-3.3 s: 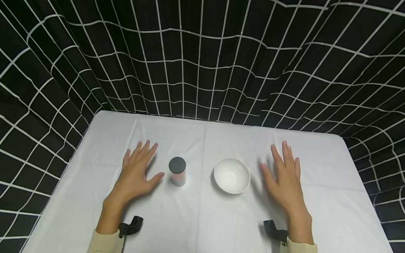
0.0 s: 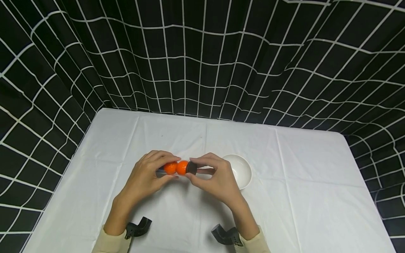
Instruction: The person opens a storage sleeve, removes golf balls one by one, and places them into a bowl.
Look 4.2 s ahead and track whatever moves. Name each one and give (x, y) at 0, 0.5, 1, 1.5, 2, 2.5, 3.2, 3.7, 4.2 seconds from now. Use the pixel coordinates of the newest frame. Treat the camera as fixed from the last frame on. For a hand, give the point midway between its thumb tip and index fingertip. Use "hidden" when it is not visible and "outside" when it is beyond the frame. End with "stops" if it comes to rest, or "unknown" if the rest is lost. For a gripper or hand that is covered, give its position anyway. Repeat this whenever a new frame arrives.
clear plastic storage sleeve: (173, 168) (173, 168) (172, 168) (172, 168) (172, 169) (172, 169) (172, 169) (167, 164) (165, 163)
round dark gray lid: (192, 168) (192, 168) (192, 168) (192, 167) (192, 168) (192, 168) (193, 168) (196, 160) (188, 169)
orange golf ball: (182, 167) (183, 168) (183, 168) (183, 168) (182, 169) (182, 168) (182, 169) (178, 162) (175, 160)
orange golf ball: (170, 168) (171, 168) (171, 168) (170, 168) (170, 169) (170, 169) (170, 169) (163, 164) (161, 163)
blue golf ball: (161, 171) (161, 172) (161, 172) (161, 172) (161, 172) (160, 172) (160, 172) (153, 168) (150, 167)
left hand: (190, 165) (190, 164) (190, 163) (189, 164) (189, 164) (189, 164) (189, 164) (184, 160) (181, 159)

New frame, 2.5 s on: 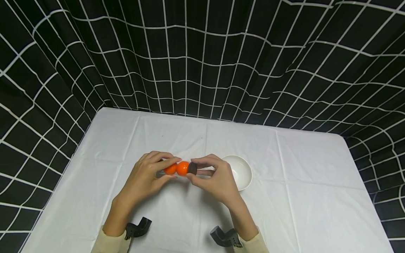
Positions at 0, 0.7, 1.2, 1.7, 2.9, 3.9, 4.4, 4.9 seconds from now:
clear plastic storage sleeve: (172, 169) (172, 169) (168, 164) (166, 163) (168, 164) (167, 163) (166, 162) (165, 159)
round dark gray lid: (192, 169) (194, 169) (197, 161) (188, 170) (190, 177) stops
orange golf ball: (182, 168) (183, 169) (178, 162) stops
orange golf ball: (170, 169) (171, 169) (164, 164) (162, 163) (165, 164) (163, 164) (163, 163) (160, 159)
blue golf ball: (161, 172) (161, 173) (154, 168) (151, 167) (154, 169) (153, 168) (151, 158) (150, 156)
left hand: (190, 165) (189, 165) (184, 161) (182, 159) (185, 161) (183, 161) (183, 160) (181, 157)

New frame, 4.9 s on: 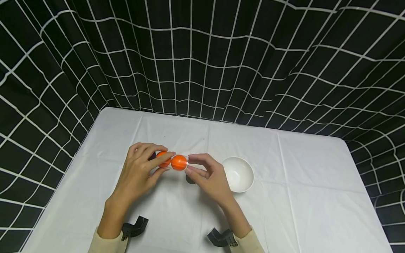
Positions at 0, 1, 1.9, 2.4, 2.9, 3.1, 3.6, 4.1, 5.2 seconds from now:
clear plastic storage sleeve: (168, 160) (170, 160) (170, 162) (171, 163) (171, 163) (172, 164) (172, 164) stops
orange golf ball: (179, 162) (192, 163) (218, 162) (231, 164) (235, 167) (235, 168) (234, 169) (234, 171) (230, 174)
orange golf ball: (163, 159) (170, 161) (166, 162) (167, 163) (167, 163) (168, 163) (169, 164) stops
blue golf ball: (153, 156) (157, 156) (155, 166) (155, 166) (156, 167) (156, 167) (157, 167) (157, 168) (159, 163)
left hand: (183, 158) (185, 159) (186, 160) (185, 160) (186, 160) (187, 161) (188, 161) stops
right hand: (198, 162) (202, 159) (226, 159) (236, 161) (239, 163) (239, 164) (239, 165) (238, 167) (221, 163)

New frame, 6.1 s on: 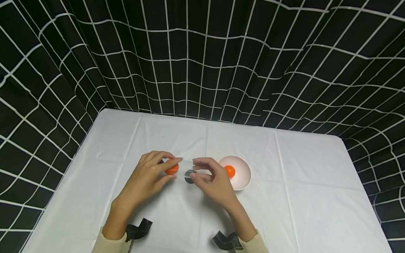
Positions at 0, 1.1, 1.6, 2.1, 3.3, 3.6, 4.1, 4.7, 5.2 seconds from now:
orange golf ball: (171, 168) (175, 167) (183, 167) (192, 169) (223, 159) (232, 158) (237, 162) (238, 172) (238, 172)
blue golf ball: (160, 164) (161, 162) (169, 166) (176, 167) hidden hidden hidden hidden hidden
right hand: (202, 165) (200, 165) (199, 165) (200, 165) (230, 156) (237, 155) (240, 160) (245, 160) (239, 158)

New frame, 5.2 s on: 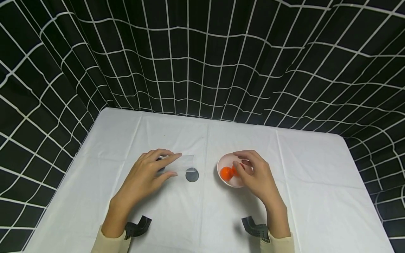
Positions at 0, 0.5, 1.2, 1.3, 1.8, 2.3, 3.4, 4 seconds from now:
blue golf ball: hidden hidden (161, 160) (161, 159) (182, 164) (196, 165) (233, 156) (233, 159)
right hand: (240, 156) (229, 157) (211, 161) (209, 162) (205, 162) (206, 160) (238, 153) (237, 157)

